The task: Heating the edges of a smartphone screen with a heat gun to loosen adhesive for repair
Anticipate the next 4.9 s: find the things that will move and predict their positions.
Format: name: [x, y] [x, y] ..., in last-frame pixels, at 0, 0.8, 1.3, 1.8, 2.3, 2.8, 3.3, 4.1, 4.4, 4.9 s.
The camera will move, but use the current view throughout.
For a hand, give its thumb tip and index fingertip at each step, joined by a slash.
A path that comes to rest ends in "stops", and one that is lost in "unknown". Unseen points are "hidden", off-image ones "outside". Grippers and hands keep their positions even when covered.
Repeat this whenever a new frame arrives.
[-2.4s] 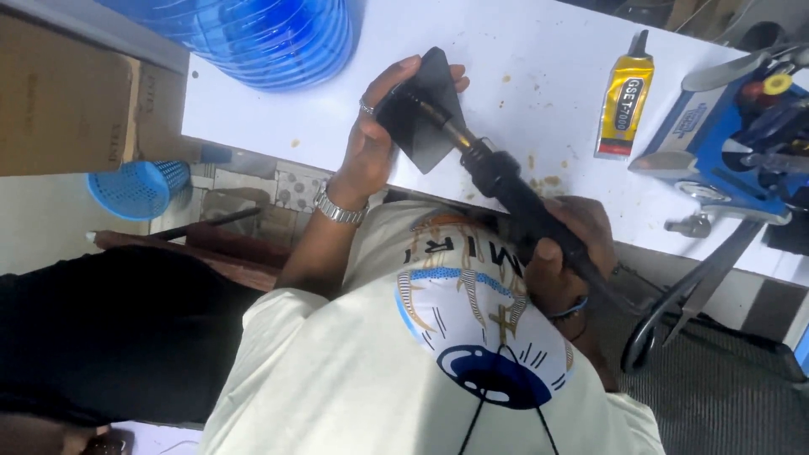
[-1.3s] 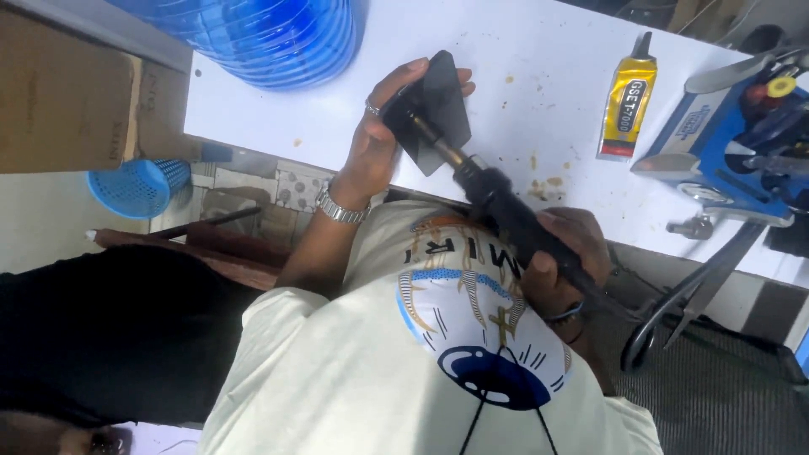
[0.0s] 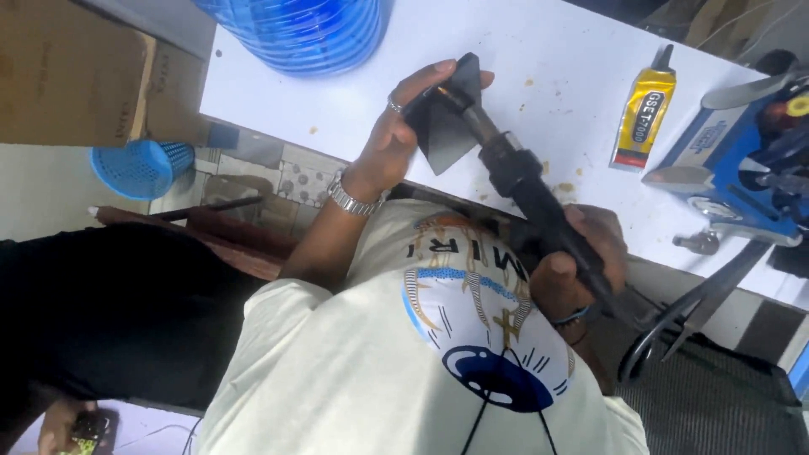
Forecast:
black smartphone: [445, 114] [454, 112] [452, 108] [450, 105] [449, 96] [444, 91] stops
black heat gun: [537, 205] [530, 216] [535, 207] [533, 201] [534, 197] [531, 198] [533, 198] [528, 198] [523, 204] [518, 210]
left hand: [401, 131]/[455, 73] [403, 134]/[455, 76] [403, 130]/[453, 68] [405, 127]/[454, 67] [396, 113]/[445, 54] [393, 108]/[440, 43] stops
right hand: [557, 261]/[571, 214] [552, 267]/[562, 221] [557, 260]/[567, 215] [561, 252]/[566, 211] [559, 241]/[563, 204] [549, 241]/[558, 203] [552, 238]/[559, 205] [547, 236]/[555, 205] [549, 240]/[555, 204] [542, 251]/[547, 211]

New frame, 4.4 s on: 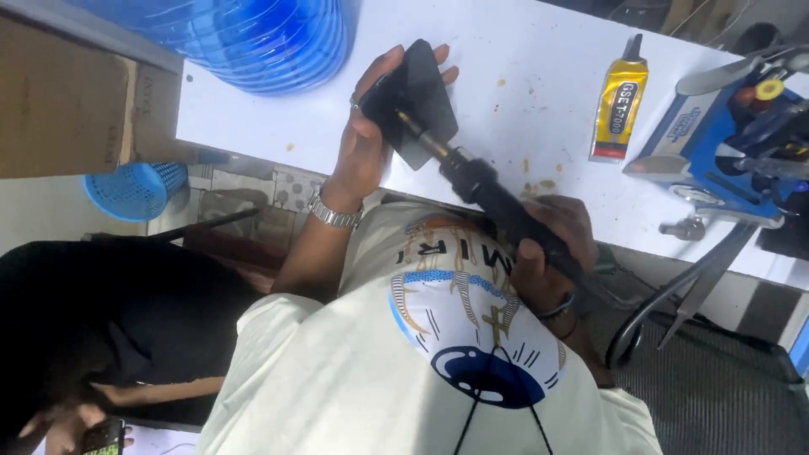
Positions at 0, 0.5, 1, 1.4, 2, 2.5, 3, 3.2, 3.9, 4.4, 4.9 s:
black smartphone: [411, 104] [410, 104] [411, 105] [412, 107] [413, 108] [417, 110] stops
black heat gun: [501, 209] [495, 215] [503, 209] [504, 209] [494, 219] [512, 208] [525, 202] [523, 208] [517, 215] [506, 222] [500, 222]
left hand: [360, 127]/[403, 54] [360, 126]/[402, 56] [360, 127]/[405, 56] [361, 128]/[406, 59] [362, 129]/[407, 59] [370, 132]/[412, 62] [377, 142]/[414, 74] [382, 147]/[419, 79] [379, 145]/[416, 77] [376, 146]/[411, 77] [374, 143]/[409, 61]
right hand: [528, 244]/[533, 206] [521, 256]/[526, 214] [525, 250]/[533, 211] [522, 255]/[530, 216] [522, 264]/[524, 220] [541, 250]/[541, 206] [555, 247]/[556, 202] [561, 253]/[557, 202] [556, 256]/[549, 206] [542, 261]/[536, 215] [525, 270]/[530, 227]

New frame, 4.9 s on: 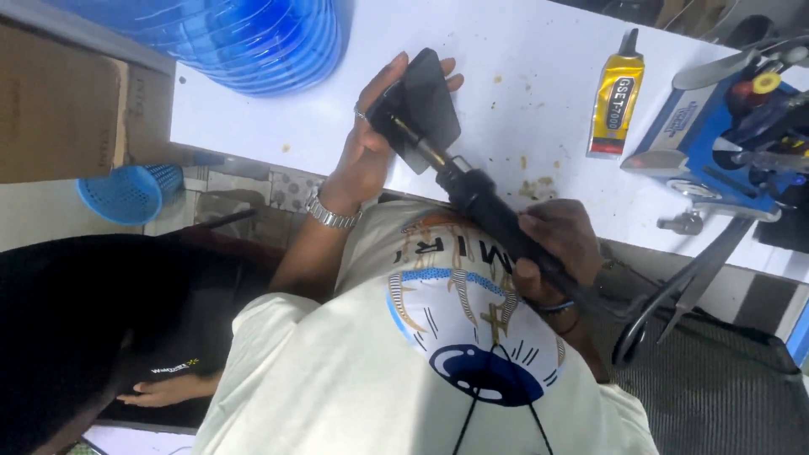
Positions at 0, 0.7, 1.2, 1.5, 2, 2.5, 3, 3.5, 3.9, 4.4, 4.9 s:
black smartphone: [416, 110] [420, 112] [419, 113] [421, 111] [419, 113] [419, 114] [424, 114] [425, 112] [433, 112] [420, 110] [421, 108]
black heat gun: [497, 220] [512, 207] [511, 205] [503, 214] [501, 222] [506, 213] [519, 218] [529, 208] [514, 219] [505, 213] [510, 205]
right hand: [523, 268]/[527, 225] [545, 254]/[544, 212] [544, 257]/[545, 209] [540, 260]/[537, 215] [533, 265]/[532, 220] [538, 260]/[538, 213] [531, 270]/[531, 215] [548, 259]/[541, 207] [533, 262]/[532, 217] [531, 261]/[532, 213] [532, 254]/[535, 208]

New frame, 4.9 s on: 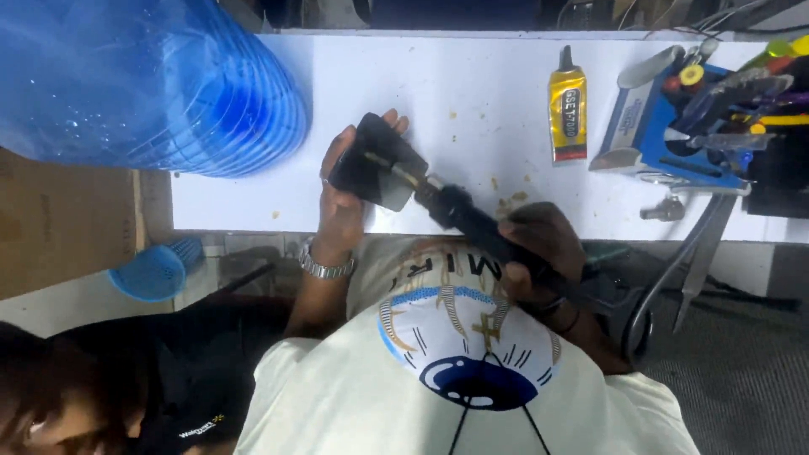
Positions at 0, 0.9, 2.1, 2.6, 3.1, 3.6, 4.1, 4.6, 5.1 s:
right hand: [509, 272]/[504, 228] [508, 279]/[500, 235] [516, 269]/[506, 224] [513, 267]/[509, 222] [518, 259]/[514, 220] [512, 260]/[509, 222] [515, 270]/[509, 231] [528, 267]/[513, 231] [535, 257]/[522, 221]

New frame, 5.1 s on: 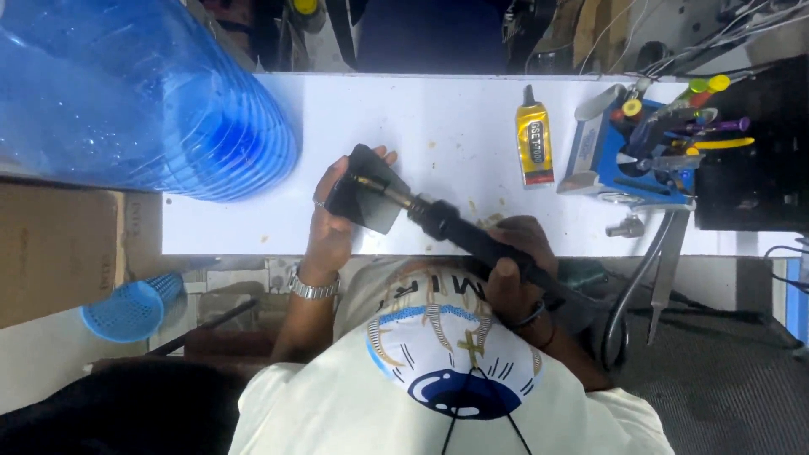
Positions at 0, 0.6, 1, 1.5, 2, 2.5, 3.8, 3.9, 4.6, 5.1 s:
black heat gun: [471, 240] [459, 246] [455, 245] [458, 245] [464, 239] [462, 238] [461, 235] [453, 250] stops
right hand: [507, 265]/[495, 234] [493, 279]/[485, 241] [492, 282]/[482, 240] [491, 280]/[485, 239] [490, 276]/[490, 235] [493, 276]/[491, 234] [492, 271]/[502, 238] [482, 289]/[481, 247] stops

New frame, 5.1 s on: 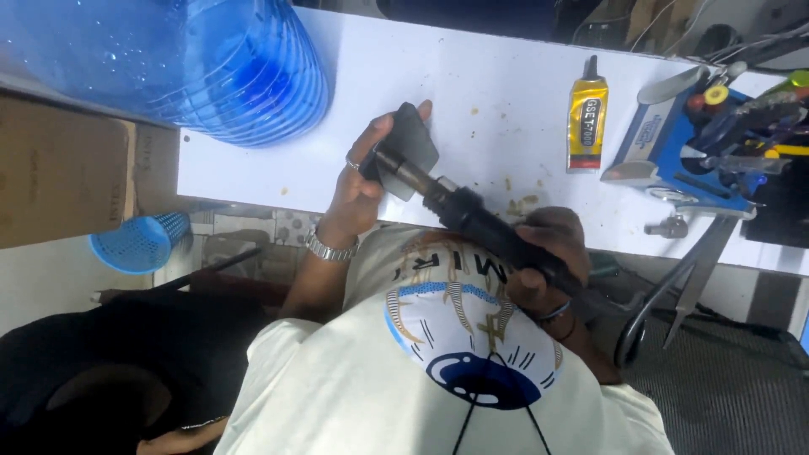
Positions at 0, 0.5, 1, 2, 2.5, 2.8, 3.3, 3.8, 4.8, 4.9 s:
black smartphone: [399, 153] [400, 152] [399, 150] [401, 152] [400, 153] [402, 157] [428, 167] [431, 160] stops
black heat gun: [493, 233] [493, 233] [495, 232] [496, 232] [494, 231] [501, 231] [579, 203] [564, 218] [536, 232] [536, 225]
left hand: [368, 197]/[395, 117] [370, 193]/[393, 115] [364, 191]/[389, 113] [365, 186]/[386, 122] [365, 185]/[386, 120] [363, 183]/[376, 117] [433, 171]/[399, 127] [436, 163]/[404, 126] [394, 152]/[406, 125] [386, 152]/[407, 125]
right hand: [520, 279]/[521, 235] [524, 271]/[521, 230] [524, 273]/[519, 231] [533, 270]/[522, 229] [532, 268]/[532, 233] [503, 296]/[553, 243] [610, 274]/[647, 228] [610, 263]/[632, 234] [562, 258]/[583, 226] [554, 255]/[578, 221]

